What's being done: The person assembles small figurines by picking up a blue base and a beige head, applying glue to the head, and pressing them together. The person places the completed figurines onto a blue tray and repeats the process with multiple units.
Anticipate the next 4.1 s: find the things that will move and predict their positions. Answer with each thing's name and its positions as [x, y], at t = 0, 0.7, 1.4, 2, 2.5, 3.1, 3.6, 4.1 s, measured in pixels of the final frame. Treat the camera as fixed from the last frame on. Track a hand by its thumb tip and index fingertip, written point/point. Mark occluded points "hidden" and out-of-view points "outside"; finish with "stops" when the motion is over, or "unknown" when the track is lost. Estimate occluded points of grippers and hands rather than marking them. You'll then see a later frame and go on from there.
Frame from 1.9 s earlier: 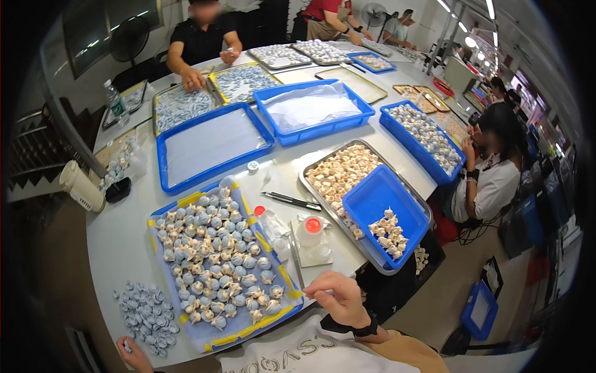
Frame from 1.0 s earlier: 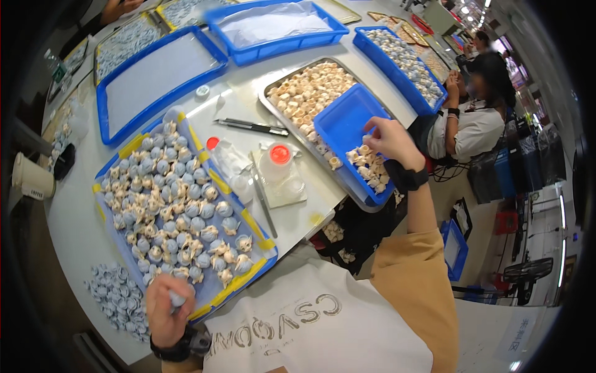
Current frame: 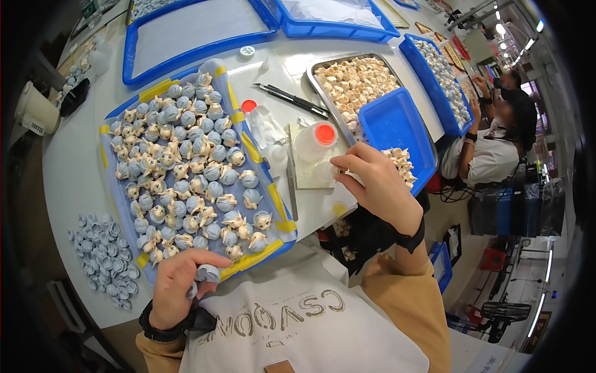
beige figurine head: [338, 170] [327, 251] [246, 281] [232, 222] hidden hidden hidden hidden
light blue figurine base: [209, 273] [236, 270] [238, 283] [223, 226] hidden hidden hidden hidden
light blue figurine base: hidden hidden hidden hidden hidden hidden [188, 254] [213, 274]
left hand: [194, 263]/[220, 264] [226, 280]/[238, 251] [251, 298]/[227, 270] [139, 274]/[157, 249] [139, 267]/[180, 268] [150, 274]/[192, 287] [171, 251]/[192, 237] [204, 276]/[221, 265]
right hand: [341, 176]/[340, 165] [316, 260]/[324, 231] [253, 305]/[234, 265] [228, 235]/[229, 213] unknown

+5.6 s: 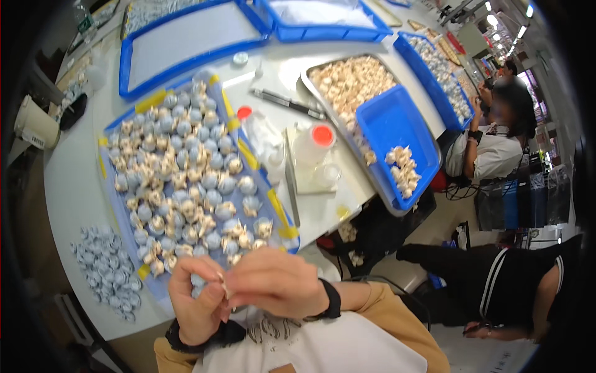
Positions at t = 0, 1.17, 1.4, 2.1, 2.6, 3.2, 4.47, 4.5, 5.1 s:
beige figurine head: [224, 285] [343, 174] [342, 172] [343, 185] [254, 293] [236, 291] [240, 211] stops
beige figurine head: hidden hidden hidden hidden hidden hidden [219, 297] [220, 298] [231, 312]
light blue figurine base: [198, 281] [220, 292] [213, 290] [222, 279] [238, 285] [228, 288] [237, 208] stops
light blue figurine base: hidden hidden [201, 303] [201, 291] hidden hidden [213, 305] [213, 306] [218, 325]
left hand: [215, 285]/[208, 273] [202, 280]/[234, 278] [189, 278]/[228, 269] [210, 285]/[228, 258] [203, 283]/[226, 279] [198, 264]/[223, 272] [230, 309]/[235, 280] [225, 307]/[229, 279] [235, 351]/[244, 326]
right hand: [233, 300]/[231, 279] [347, 181]/[343, 166] [344, 179]/[343, 166] [334, 197]/[348, 177] [252, 306]/[233, 287] [237, 295]/[217, 265] [256, 311]/[247, 290] [244, 312]/[234, 291] [265, 353]/[235, 326]

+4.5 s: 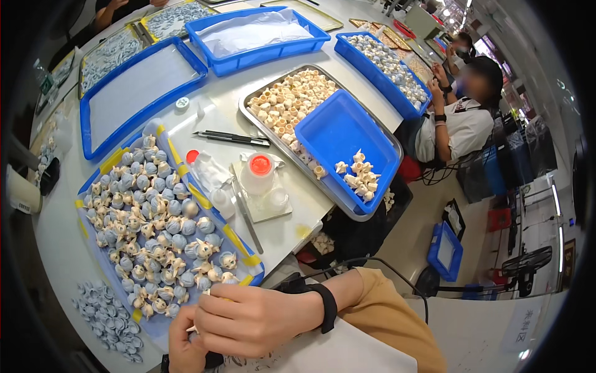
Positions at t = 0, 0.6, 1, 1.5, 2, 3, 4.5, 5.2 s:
beige figurine head: [199, 329] [208, 339] [215, 346] [301, 195] [292, 194] [258, 285] [200, 326] [156, 332]
light blue figurine base: [197, 337] [202, 352] [198, 344] [207, 324] [207, 326] [213, 314] [194, 329] [152, 333]
left hand: [205, 337]/[208, 312] outside/[229, 351] [224, 361]/[231, 336] [204, 333]/[218, 308] [201, 332]/[220, 316] [210, 322]/[209, 296] [209, 331]/[187, 307] [160, 345]/[158, 321]
right hand: [224, 339]/[209, 322] [244, 372]/[213, 352] [231, 357]/[208, 341] [304, 204]/[301, 184] [292, 200]/[293, 190] [263, 305]/[260, 275] [233, 350]/[206, 320] outside

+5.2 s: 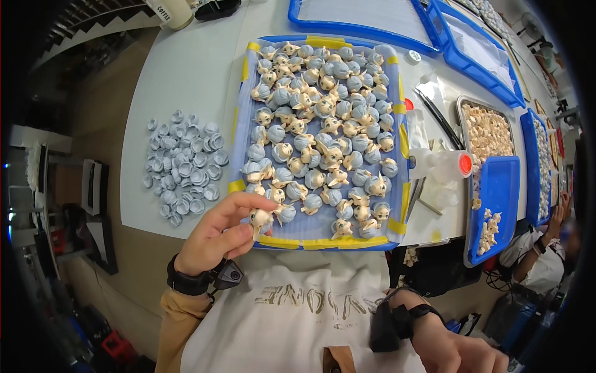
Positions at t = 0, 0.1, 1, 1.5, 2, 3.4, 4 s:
beige figurine head: hidden hidden hidden hidden [467, 210] [455, 203] [406, 260]
light blue figurine base: [256, 217] [260, 216] [275, 213] stops
light blue figurine base: hidden hidden [339, 254] [320, 251] [324, 234] [330, 236] [348, 250]
left hand: [245, 234]/[267, 209] [259, 231]/[269, 205] [338, 266]/[347, 255] [326, 281]/[330, 253] [317, 237]/[344, 218] [326, 244]/[336, 219] [336, 261]/[356, 227]

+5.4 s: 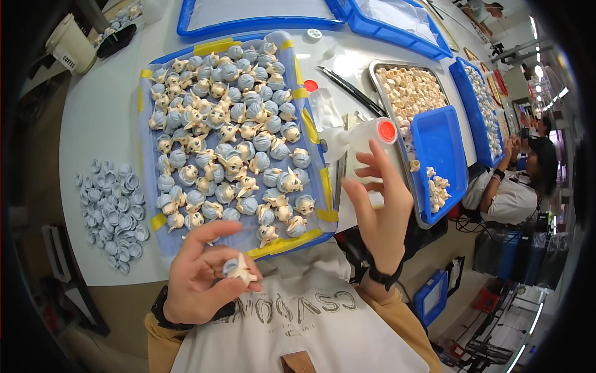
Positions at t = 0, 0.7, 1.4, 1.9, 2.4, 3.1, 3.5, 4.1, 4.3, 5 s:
white squeeze glue bottle: [335, 144] [365, 188] [409, 204] [414, 197] [414, 197] [414, 197] [415, 196] [416, 197] [417, 198] [413, 194]
beige figurine head: [243, 273] [170, 264] [177, 262] [177, 259] [178, 259] [180, 256] stops
light blue figurine base: [233, 269] [163, 255] [170, 253] [170, 250] [173, 250] [174, 248] [175, 247] [177, 245] stops
left hand: [244, 285]/[230, 223] [162, 270]/[157, 225] [175, 267]/[157, 226] [175, 264]/[157, 225] [176, 262]/[160, 225] [178, 261]/[161, 224] [179, 259]/[162, 224] [180, 256]/[164, 223] stops
right hand: [341, 184]/[374, 143] [358, 190]/[373, 181] [400, 210]/[408, 195] [405, 202]/[413, 193] unknown

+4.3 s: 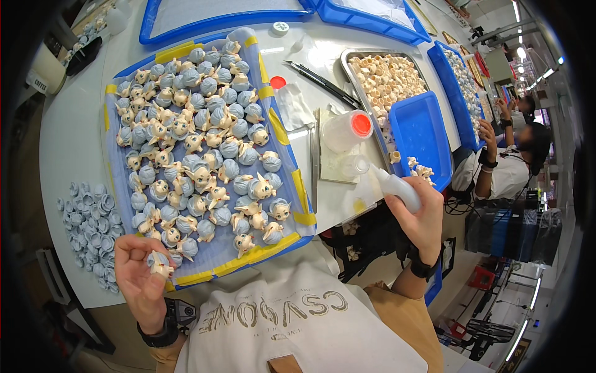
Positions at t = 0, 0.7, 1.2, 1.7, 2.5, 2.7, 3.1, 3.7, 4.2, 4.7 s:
white squeeze glue bottle: [400, 191] [397, 188] [351, 182] [326, 165] [325, 175] [324, 175] [315, 165] [309, 167] stops
beige figurine head: [162, 269] [165, 271] [191, 278] [188, 276] [188, 274] [188, 275] [186, 275] [180, 272] stops
light blue figurine base: [157, 261] [160, 262] [184, 270] [182, 269] [181, 268] [181, 269] [179, 268] [174, 265] stops
left hand: [160, 273]/[142, 241] [165, 275]/[145, 240] [197, 287]/[166, 249] [195, 285]/[165, 245] [194, 284]/[164, 243] [193, 285]/[162, 244] [189, 283]/[159, 242] [183, 281]/[152, 242] unknown
right hand: [391, 197]/[398, 185] [391, 194]/[399, 181] [338, 196]/[350, 180] [313, 173]/[337, 170] [310, 184]/[334, 179] [311, 184]/[334, 181] [299, 187]/[329, 172] [343, 181]/[364, 163] [346, 176]/[363, 163] [347, 175]/[364, 163]

